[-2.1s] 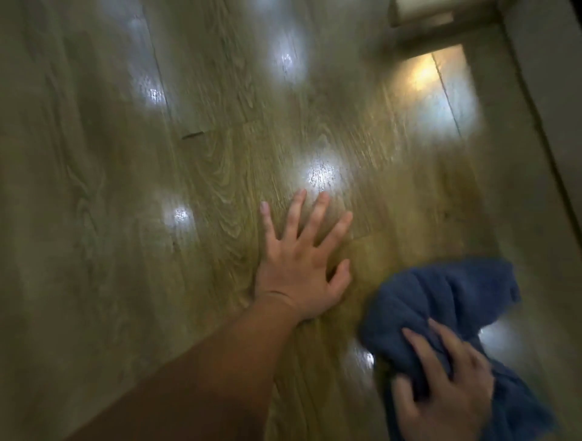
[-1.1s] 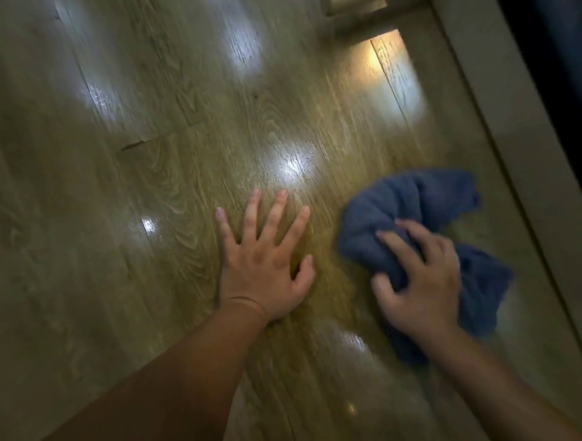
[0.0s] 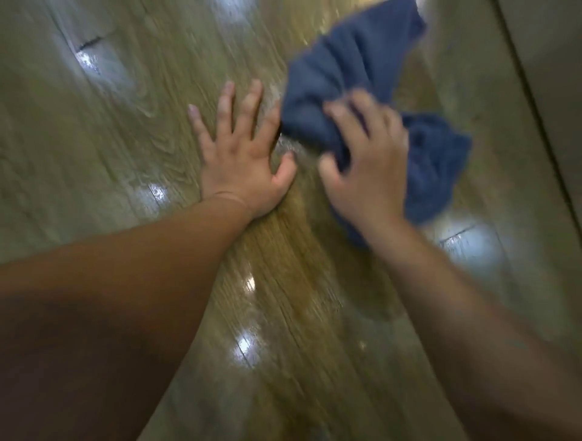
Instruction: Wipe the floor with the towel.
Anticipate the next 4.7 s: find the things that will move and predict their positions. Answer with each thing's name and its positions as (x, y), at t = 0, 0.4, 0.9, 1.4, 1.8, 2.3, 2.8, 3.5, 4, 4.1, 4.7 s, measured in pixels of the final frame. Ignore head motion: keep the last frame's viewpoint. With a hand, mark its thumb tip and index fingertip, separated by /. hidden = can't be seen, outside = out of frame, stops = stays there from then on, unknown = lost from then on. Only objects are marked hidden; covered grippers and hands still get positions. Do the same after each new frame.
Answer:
blue towel: (373, 114) (354, 36) (436, 295) (448, 83) (482, 205) (442, 376) (316, 280) (118, 131) (213, 101) (85, 176) (374, 99)
left hand: (290, 154)/(279, 101) (289, 154)/(279, 101) (292, 155)/(280, 104) (293, 156)/(281, 102) (294, 158)/(280, 104) (292, 151)/(279, 98) (145, 251)/(107, 213) (143, 253)/(104, 222) (148, 252)/(106, 226) (141, 261)/(105, 239) (146, 256)/(108, 226)
right hand: (327, 155)/(333, 109) (307, 49)/(313, 12) (394, 318)/(400, 291) (405, 117)/(411, 78) (443, 242)/(443, 206) (407, 407)/(406, 376) unknown

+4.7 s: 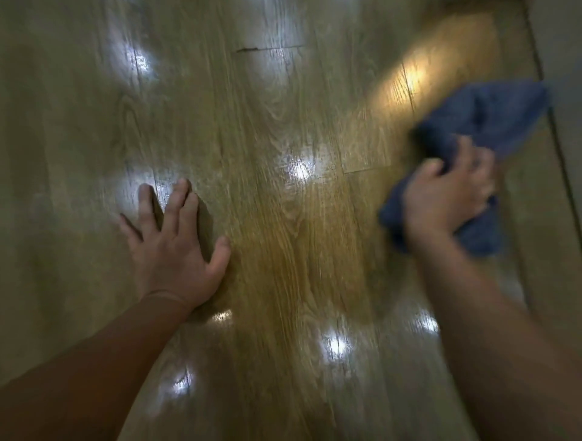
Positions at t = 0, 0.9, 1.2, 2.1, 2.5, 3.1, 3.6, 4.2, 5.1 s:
blue towel: (468, 159) (285, 225) (468, 252) outside (337, 394) (378, 369) (377, 384) outside outside
left hand: (223, 235)/(192, 198) (220, 240)/(195, 198) (220, 235)/(193, 206) outside/(284, 359) outside/(281, 362) outside/(281, 358) outside/(289, 381) outside outside
right hand: (432, 165)/(457, 139) (254, 266)/(258, 224) (481, 275)/(484, 236) (571, 343)/outside outside/(303, 413) (357, 426)/(347, 388) (357, 432)/(345, 390) outside outside

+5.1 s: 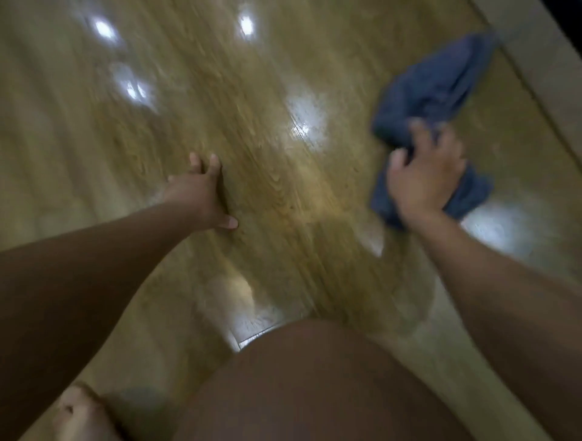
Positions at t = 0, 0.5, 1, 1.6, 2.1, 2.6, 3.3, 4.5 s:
blue towel: (429, 127) (341, 212) (268, 213) (383, 123) (220, 199) (215, 191) (213, 235) (213, 195)
left hand: (235, 226)/(214, 151) (247, 244)/(227, 183) (215, 277)/(213, 220) (209, 274)/(209, 216) (230, 234)/(216, 193) (231, 233)/(216, 198) (222, 271)/(186, 242) (177, 263)/(178, 247)
right hand: (400, 152)/(413, 122) (348, 225)/(335, 194) (244, 259)/(235, 231) (343, 151)/(360, 120) (261, 230)/(252, 188) (262, 209)/(232, 175) (233, 187)/(226, 173) (306, 209)/(298, 188)

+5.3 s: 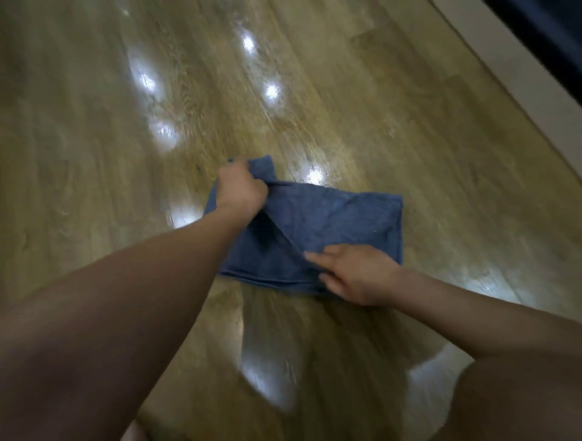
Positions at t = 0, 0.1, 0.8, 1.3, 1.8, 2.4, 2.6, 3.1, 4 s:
blue towel: (309, 232) (304, 239) (388, 234) (337, 232) (510, 199) (552, 205) (430, 242) (506, 160) (334, 164)
left hand: (250, 183)/(249, 178) (213, 197)/(215, 194) (288, 283)/(279, 282) (278, 270)/(272, 249) (305, 290)/(284, 239) (299, 305)/(280, 245) (298, 304)/(282, 243) (255, 284)/(246, 196) (252, 280)/(245, 195)
right hand: (319, 273)/(303, 250) (347, 237)/(341, 224) (468, 197)/(468, 188) (297, 284)/(292, 245) (441, 204)/(460, 184) (510, 213)/(544, 187) (388, 272)/(398, 236) (481, 175)/(508, 149) (353, 144)/(368, 107)

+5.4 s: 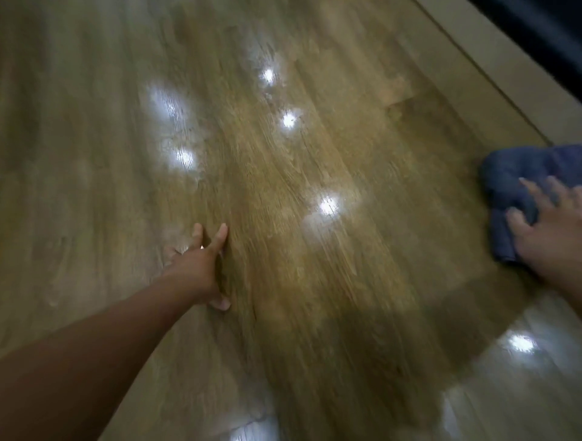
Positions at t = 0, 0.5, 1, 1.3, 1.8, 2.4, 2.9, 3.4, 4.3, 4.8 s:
blue towel: (541, 195) (552, 190) (509, 186) (294, 195) (477, 125) (450, 113) (299, 158) (369, 96) (232, 90) (347, 18)
left hand: (229, 306)/(225, 221) (227, 299)/(217, 216) (244, 258)/(230, 185) (245, 258)/(227, 187) (240, 256)/(231, 186) (238, 257)/(231, 186) (237, 256)/(230, 186) (218, 180)/(207, 107) (219, 175)/(210, 116) (215, 177)/(214, 116)
right hand: (502, 211)/(516, 189) (512, 198)/(522, 181) (461, 183)/(481, 167) (266, 231)/(259, 197) (437, 128)/(459, 116) (426, 125)/(449, 102) (289, 186)/(284, 166) (337, 111)/(345, 94) (215, 113)/(211, 103) (334, 4)/outside

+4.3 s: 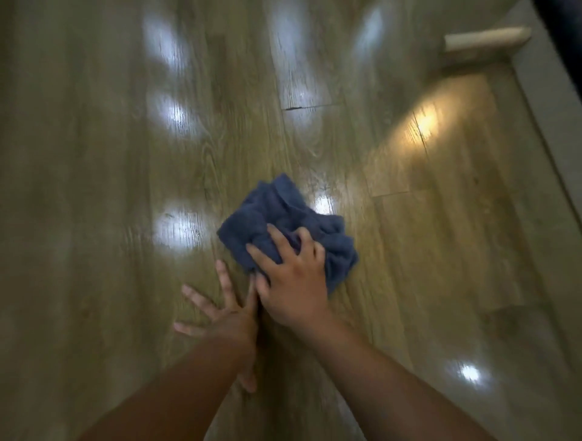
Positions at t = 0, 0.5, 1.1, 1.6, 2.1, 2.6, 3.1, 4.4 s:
blue towel: (287, 236) (451, 146) (304, 144) (333, 399) (332, 379) (283, 150) (345, 374) (323, 196)
left hand: (257, 393)/(251, 271) (249, 383)/(255, 268) (255, 381)/(251, 265) (255, 389)/(255, 270) (255, 393)/(241, 271) (253, 385)/(231, 271) (254, 397)/(233, 275) (259, 397)/(233, 272)
right hand: (260, 273)/(254, 248) (443, 128)/(467, 116) (281, 166)/(279, 140) outside/(300, 404) (322, 417)/(301, 384) (255, 160)/(255, 132) (315, 400)/(313, 363) (296, 207)/(296, 177)

